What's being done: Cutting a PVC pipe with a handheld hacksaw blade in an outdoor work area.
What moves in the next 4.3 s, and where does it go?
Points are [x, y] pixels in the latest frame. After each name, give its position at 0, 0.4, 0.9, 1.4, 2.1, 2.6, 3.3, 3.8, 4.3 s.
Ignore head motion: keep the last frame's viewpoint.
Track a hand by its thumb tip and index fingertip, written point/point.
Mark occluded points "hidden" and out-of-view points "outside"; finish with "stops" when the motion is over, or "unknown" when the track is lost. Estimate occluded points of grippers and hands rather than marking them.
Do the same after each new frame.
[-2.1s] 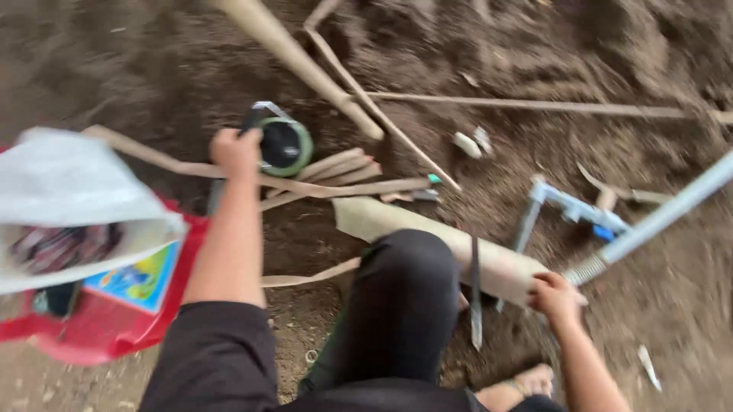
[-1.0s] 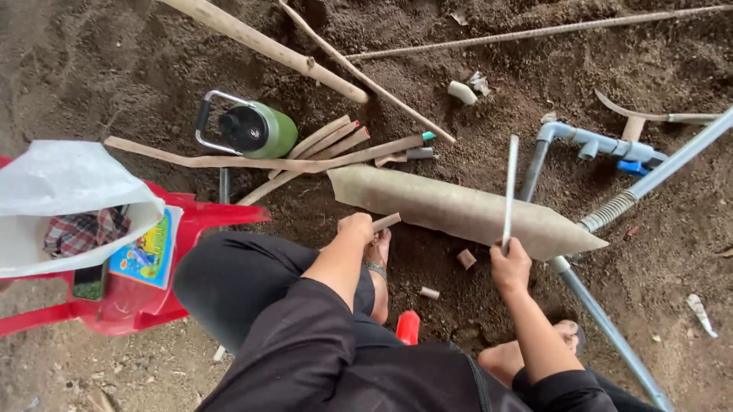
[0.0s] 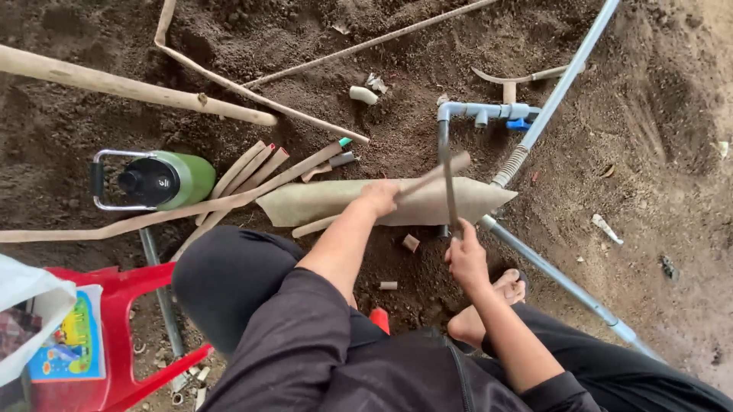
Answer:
hacksaw blade: [450, 192] [440, 201] [432, 194] [428, 202] [423, 193] [420, 185] [422, 190] stops
left hand: [399, 205]/[399, 193] [395, 196]/[396, 186] [389, 194]/[388, 191] [389, 195]/[388, 194] [392, 194]/[390, 195] [387, 200]/[387, 193] [379, 209]/[380, 200] [387, 203]/[386, 191] [388, 196]/[386, 193]
right hand: [457, 239]/[459, 221] [451, 244]/[450, 230] [443, 235]/[444, 226] [447, 238]/[447, 235] [435, 236]/[438, 233] [431, 219]/[432, 221] [425, 232]/[428, 226] [433, 224]/[436, 226] [433, 220]/[432, 217]

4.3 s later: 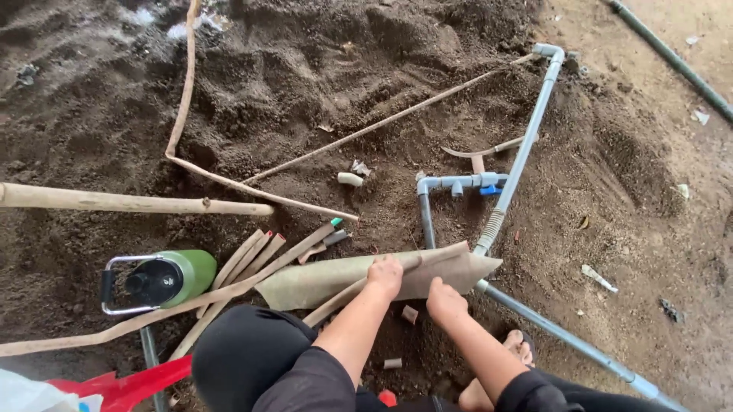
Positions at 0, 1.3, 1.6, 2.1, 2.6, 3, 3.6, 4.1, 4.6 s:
hacksaw blade: [426, 263] hidden [429, 281] [437, 293] [435, 286] [442, 295] [440, 281] [450, 267] [449, 272]
short narrow tan pipe: [384, 276] [392, 290] [392, 296] [395, 291] [388, 282] [392, 287] [398, 279] [402, 285] [392, 286]
left hand: [392, 269]/[390, 266] [395, 292]/[395, 283] [396, 294]/[396, 291] [401, 291]/[402, 290] [401, 273]/[402, 278] [404, 279]/[404, 283] [408, 270]/[408, 274] [405, 285]/[406, 287] [408, 292]/[404, 273]
right hand: [437, 294]/[437, 290] [447, 329]/[450, 327] [447, 316]/[449, 315] [457, 333]/[459, 331] [455, 334]/[456, 331] [463, 350]/[465, 343] [456, 333]/[458, 331] [456, 304]/[461, 308] [463, 318]/[468, 317]

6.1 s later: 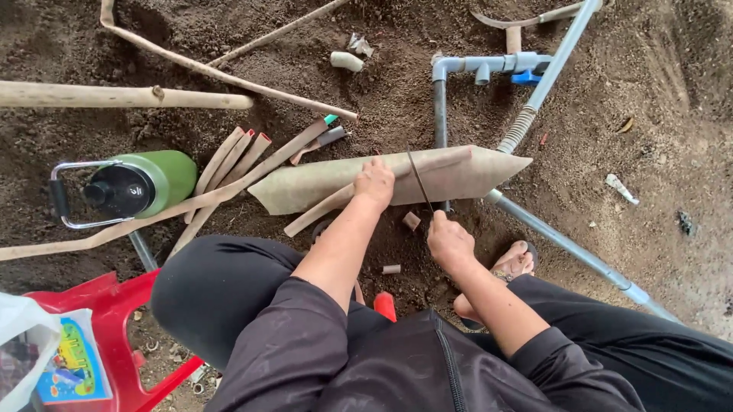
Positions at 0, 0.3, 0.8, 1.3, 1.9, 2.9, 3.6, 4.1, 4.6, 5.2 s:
hacksaw blade: [420, 183] [416, 186] [415, 188] [416, 190] [422, 192] [409, 198] hidden hidden hidden [423, 192]
short narrow tan pipe: [376, 183] [372, 186] [370, 187] [369, 185] [372, 181] [349, 181] [367, 182] stops
right hand: [434, 223]/[439, 228] [426, 229]/[432, 234] [427, 230]/[431, 233] [430, 238]/[433, 238] [438, 245]/[444, 246] [422, 243]/[426, 242] [418, 219]/[425, 217] unknown

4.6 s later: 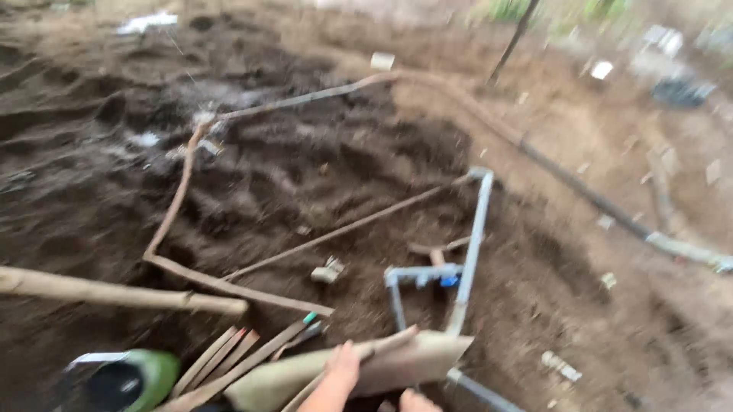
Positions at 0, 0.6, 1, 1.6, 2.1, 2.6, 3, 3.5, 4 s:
hacksaw blade: hidden [394, 360] [393, 352] [387, 343] [388, 350] [385, 348] [392, 361] [390, 358] [386, 357]
left hand: [369, 350]/[353, 345] [357, 353]/[360, 346] [361, 351]/[360, 348] [364, 351]/[364, 352] [364, 350]/[364, 353] [366, 354]/[367, 359] [367, 354]/[369, 358] stops
right hand: [395, 399]/[417, 396] [413, 402]/[416, 403] [415, 395]/[418, 395] [407, 379]/[408, 378] [410, 389]/[411, 386] [406, 386]/[406, 385] [415, 410]/[415, 411] [410, 406]/[413, 406] [407, 400]/[410, 404]

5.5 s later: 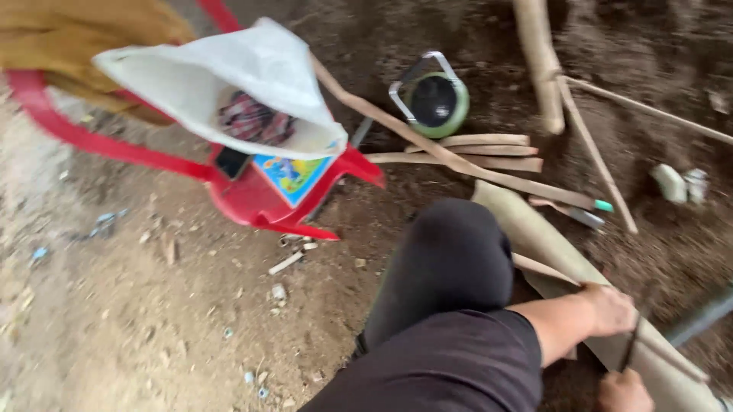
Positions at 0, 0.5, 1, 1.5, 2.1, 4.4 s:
hacksaw blade: [636, 330] hidden hidden hidden [619, 326] [661, 305]
short narrow tan pipe: [607, 303] [593, 297] [590, 292] [587, 287] [585, 276] [585, 281]
left hand: [619, 317]/[619, 316] [647, 337]/[643, 333] unknown
right hand: [615, 373]/[618, 381] [625, 310]/[647, 329] [599, 291]/[628, 315] [580, 390]/[588, 398] [589, 385]/[593, 392] [635, 346]/[632, 352]

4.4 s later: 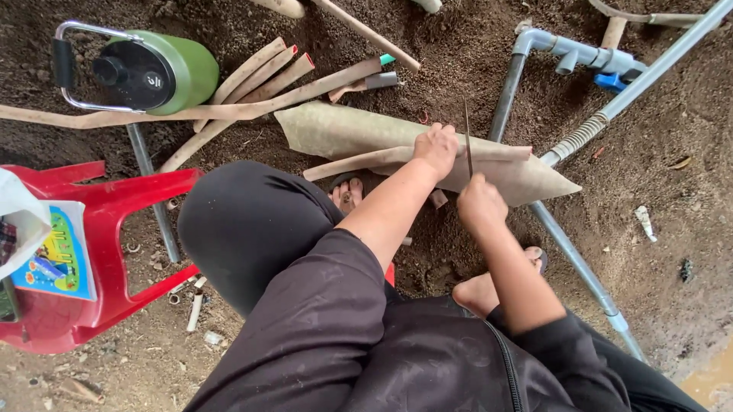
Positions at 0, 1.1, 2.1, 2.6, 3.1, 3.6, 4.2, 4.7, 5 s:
hacksaw blade: [468, 140] [470, 132] [466, 143] [468, 138] [464, 171] [453, 160] [465, 179] [461, 188] [459, 154]
short narrow tan pipe: [419, 153] [419, 155] [413, 156] [415, 153] [413, 164] [407, 172] [415, 164] [410, 164] [408, 166]
left hand: [450, 140]/[448, 146] [450, 146]/[456, 148] [447, 145]/[450, 148] [444, 147]/[451, 145] [439, 159]/[445, 156] [440, 166]/[439, 162] [442, 171]/[441, 158] [436, 158]/[439, 159] [438, 159]/[440, 154]
right hand: [470, 186]/[472, 191] [466, 187]/[472, 190] [462, 195]/[466, 199] [463, 195]/[468, 195] [458, 207]/[462, 208] [456, 210]/[461, 211] [465, 230]/[469, 235] [461, 238]/[468, 243] [460, 205]/[464, 208]

